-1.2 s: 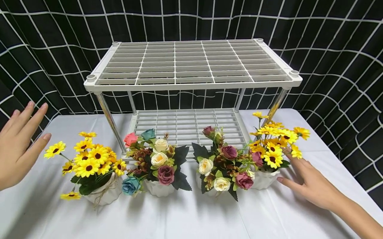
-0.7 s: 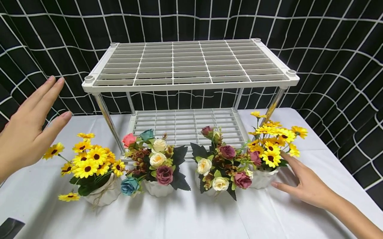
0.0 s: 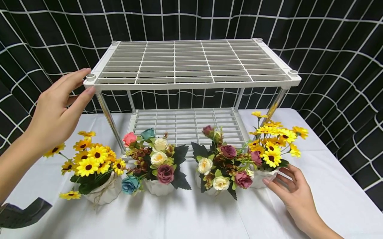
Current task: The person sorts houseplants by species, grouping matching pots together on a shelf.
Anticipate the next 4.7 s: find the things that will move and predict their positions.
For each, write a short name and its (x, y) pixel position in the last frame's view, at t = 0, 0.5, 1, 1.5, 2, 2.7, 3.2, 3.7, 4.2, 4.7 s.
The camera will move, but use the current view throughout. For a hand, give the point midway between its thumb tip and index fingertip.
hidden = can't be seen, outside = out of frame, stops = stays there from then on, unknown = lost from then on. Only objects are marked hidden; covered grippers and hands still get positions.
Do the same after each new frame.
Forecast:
sunflowers in plain white pot: (271, 153) (271, 153) (271, 153) (271, 153) (271, 152) (277, 152) (287, 149) (301, 138) (320, 119) (331, 86)
left hand: (109, 83) (114, 77) (116, 78) stops
right hand: (274, 166) (269, 165) (267, 161) (265, 158) (266, 158) (279, 159) (288, 159) (299, 146) (318, 130) (332, 100)

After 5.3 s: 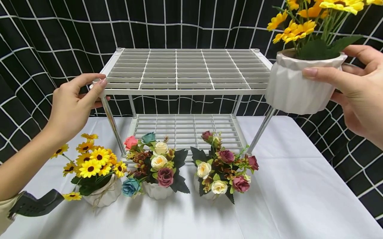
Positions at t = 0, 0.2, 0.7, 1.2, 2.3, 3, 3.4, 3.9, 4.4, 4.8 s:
sunflowers in plain white pot: (311, 53) (307, 44) (280, 33) (253, 31) (236, 38) stops
left hand: (122, 83) (121, 83) (122, 83) (122, 83) (122, 84) (121, 83) (121, 83) (119, 83) (97, 96) (74, 118)
right hand: (318, 64) (313, 55) (290, 42) (262, 39) (247, 47) (273, 58) (278, 71) (277, 86) stops

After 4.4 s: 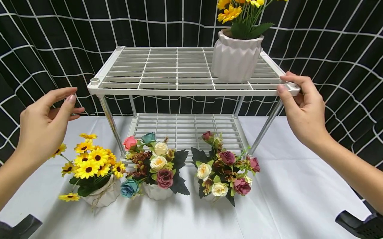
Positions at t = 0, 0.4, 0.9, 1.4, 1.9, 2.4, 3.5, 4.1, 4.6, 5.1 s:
sunflowers in white pot with twine: (93, 171) (93, 171) (93, 171) (93, 171) (93, 171) (93, 171) (91, 165) (88, 159) (76, 151) (57, 127)
left hand: (95, 95) (72, 118) (74, 152) (85, 171) (84, 184) (106, 183) (112, 172) (107, 169) (98, 164) (80, 144)

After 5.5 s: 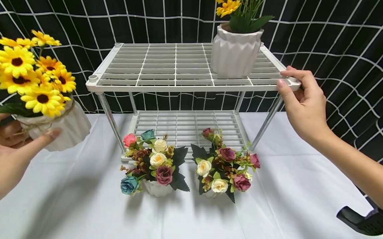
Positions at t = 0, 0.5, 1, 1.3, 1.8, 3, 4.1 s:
sunflowers in white pot with twine: (39, 98) (40, 64) (41, 27) (77, 23) (124, 21) (153, 35) (154, 35)

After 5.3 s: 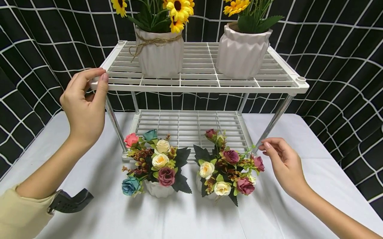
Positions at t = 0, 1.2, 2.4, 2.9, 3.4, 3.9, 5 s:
burgundy and cream roses in white pot: (225, 167) (225, 167) hidden (220, 162) (223, 149) (227, 135) (223, 123)
right hand: (265, 141) (231, 181) unknown

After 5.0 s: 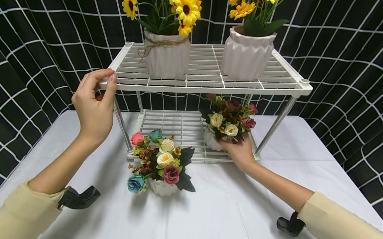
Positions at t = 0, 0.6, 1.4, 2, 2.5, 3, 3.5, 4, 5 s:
left hand: (130, 78) (130, 79) (130, 79) (130, 79) (127, 80) (122, 102) (136, 151) (164, 173) (172, 167)
right hand: (230, 128) (236, 138) (262, 118) (291, 85) (284, 82) stops

